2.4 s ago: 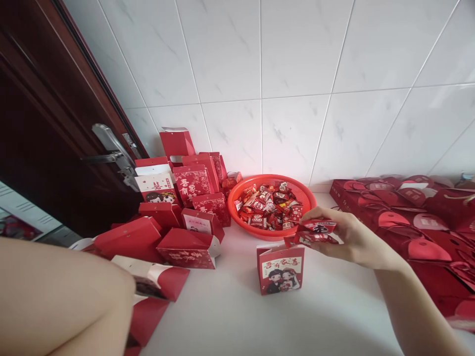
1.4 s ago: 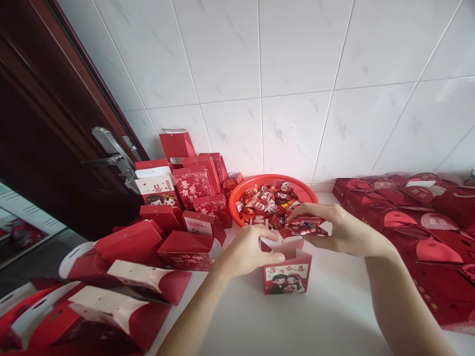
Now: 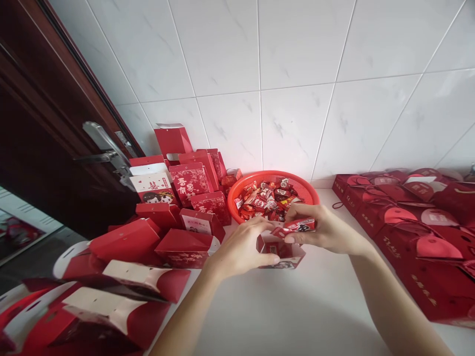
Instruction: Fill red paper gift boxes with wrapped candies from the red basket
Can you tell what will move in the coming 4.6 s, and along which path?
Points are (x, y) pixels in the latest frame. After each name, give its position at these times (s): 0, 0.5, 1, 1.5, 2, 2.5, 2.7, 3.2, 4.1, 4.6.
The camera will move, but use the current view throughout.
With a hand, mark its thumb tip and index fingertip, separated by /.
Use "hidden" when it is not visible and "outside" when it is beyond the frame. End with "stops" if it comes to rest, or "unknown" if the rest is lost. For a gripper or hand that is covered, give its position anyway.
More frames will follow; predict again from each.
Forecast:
red gift box with cartoon wedding couple: (284, 254) (282, 252) (284, 256) (282, 256) (279, 253) (278, 245) (279, 240) (280, 243) (283, 249) (280, 242)
handful of red wrapped candies: (295, 228) (305, 215) (279, 240) hidden hidden hidden hidden hidden hidden hidden
left hand: (279, 260)/(277, 229) (278, 260)/(277, 230) (278, 259)/(278, 230) (277, 271)/(288, 244) (269, 234)/(275, 232) (260, 214)/(255, 193) (265, 216)/(258, 193) (264, 215)/(259, 196) (262, 214)/(260, 211) (261, 211)/(259, 198)
right hand: (282, 239)/(286, 230) (299, 209)/(295, 204) (283, 236)/(270, 233) (289, 234)/(282, 229) (291, 228)/(288, 210) (284, 221)/(284, 214) (288, 219)/(285, 209) (288, 220)/(289, 211) (288, 216)/(283, 211) (287, 213)/(283, 203)

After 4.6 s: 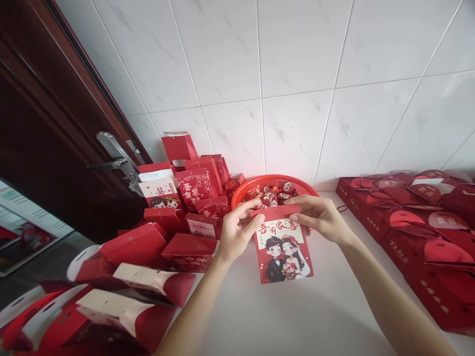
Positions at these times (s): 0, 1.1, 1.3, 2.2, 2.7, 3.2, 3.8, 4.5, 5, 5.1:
red gift box with cartoon wedding couple: (283, 245) (284, 240) (286, 243) outside hidden hidden hidden hidden hidden hidden
red floral gift box with gold characters: (189, 253) (189, 253) (189, 253) (189, 253) (189, 253) (189, 253) (202, 258) (210, 260) (275, 257) (276, 255)
left hand: (264, 215)/(262, 202) (268, 215)/(262, 224) (272, 217)/(253, 234) (312, 261)/(316, 268) (306, 261)/(312, 267) (303, 270)/(313, 275) (184, 222)/(187, 216) (218, 220)/(223, 214) (258, 249)/(263, 245) (261, 252)/(267, 244)
right hand: (290, 217)/(285, 207) (293, 206)/(293, 212) (296, 212)/(295, 216) outside unknown

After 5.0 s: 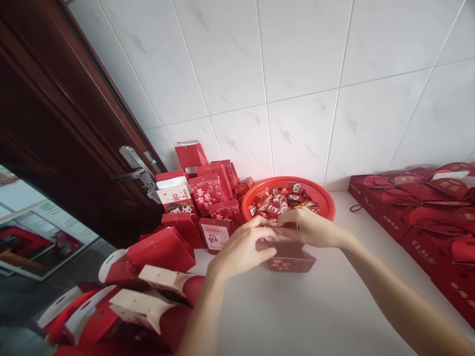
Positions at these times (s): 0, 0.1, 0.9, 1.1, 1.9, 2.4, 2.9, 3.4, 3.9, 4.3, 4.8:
red floral gift box with gold characters: (288, 256) (289, 254) (293, 254) (295, 255) stops
bunch of red, white and yellow candy packets: hidden hidden hidden hidden hidden (293, 196) (281, 188) (294, 185) (319, 182) stops
left hand: (270, 248)/(275, 244) (274, 251)/(279, 244) (275, 251)/(276, 243) (280, 255)/(278, 244) (282, 241)/(286, 242) (279, 200)/(277, 198) (284, 194)/(278, 183) (290, 187)/(290, 183) (307, 223)/(303, 218) (292, 201)/(297, 193) (293, 228)/(297, 224)
right hand: (277, 229)/(285, 238) (283, 232)/(286, 238) (301, 258)/(293, 241) (303, 244)/(295, 235) (304, 220)/(292, 209) (290, 207)/(283, 195) (287, 190)/(285, 188) (297, 182)/(295, 183) (321, 176)/(321, 178) stops

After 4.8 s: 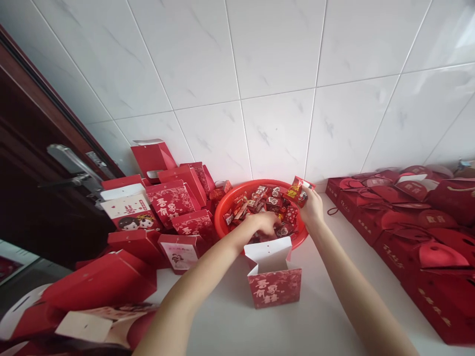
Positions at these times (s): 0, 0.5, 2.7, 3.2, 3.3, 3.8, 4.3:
red candy packet with white pattern: hidden hidden (257, 199) (264, 198) (266, 200) (261, 216) hidden
left hand: (272, 240)/(277, 235) (269, 241)/(274, 237) (260, 183)/(268, 184) (272, 195)/(271, 186) (273, 197)/(273, 188) (268, 208)/(273, 210) (295, 202)/(295, 199)
right hand: (299, 185)/(301, 185) (298, 185)/(300, 186) (282, 193)/(289, 190) (280, 196)/(287, 191) (279, 197)/(287, 190) (288, 190)/(294, 189) (290, 190)/(295, 188)

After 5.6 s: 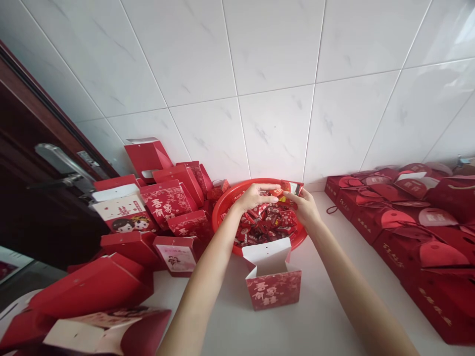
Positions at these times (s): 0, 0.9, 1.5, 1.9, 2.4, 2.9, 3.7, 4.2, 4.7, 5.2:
bunch of red, white and yellow candy packets: (290, 191) (293, 190) (287, 193) (282, 200) (285, 197) (281, 205) (280, 238) (292, 219) (286, 218) (269, 253)
red candy packet with white pattern: (266, 195) (266, 198) (260, 201) (271, 188) (265, 194) (251, 206) (261, 231) (268, 249) hidden hidden
left hand: (280, 202)/(282, 188) (280, 201)/(280, 192) (269, 182)/(272, 188) (271, 177)/(278, 184) (277, 199)/(270, 185) (264, 214)/(257, 192) unknown
right hand: (282, 191)/(287, 188) (283, 192)/(290, 187) (281, 194)/(285, 190) (273, 206)/(276, 201) (276, 201)/(279, 197) (268, 213)/(262, 200) (265, 253)/(261, 241) (278, 224)/(276, 207) (283, 215)/(280, 207) (270, 256)/(262, 257)

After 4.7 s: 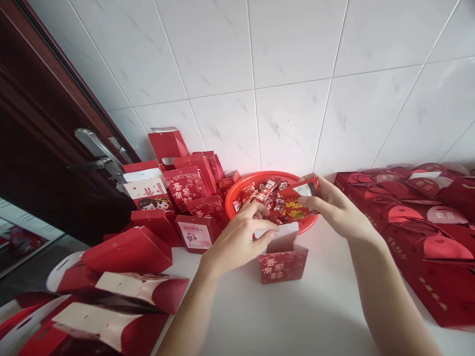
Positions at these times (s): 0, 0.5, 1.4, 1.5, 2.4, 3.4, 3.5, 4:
red floral gift box with gold characters: (282, 259) (282, 262) (283, 260) (283, 260) (277, 240) stops
bunch of red, white and yellow candy packets: (298, 199) (280, 229) hidden hidden hidden hidden hidden hidden
left hand: (275, 232)/(283, 235) (269, 261)/(277, 240) (273, 262)/(277, 239) (270, 260)/(277, 242) (256, 211)/(262, 201) (266, 209)/(264, 200) (267, 211)/(263, 202) (270, 214)/(265, 202)
right hand: (295, 195)/(293, 191) (281, 232)/(274, 232) (297, 230)/(288, 231) (298, 228)/(289, 224) (283, 211)/(280, 202) (288, 207)/(279, 197) (288, 210)/(280, 200) (283, 205)/(275, 197)

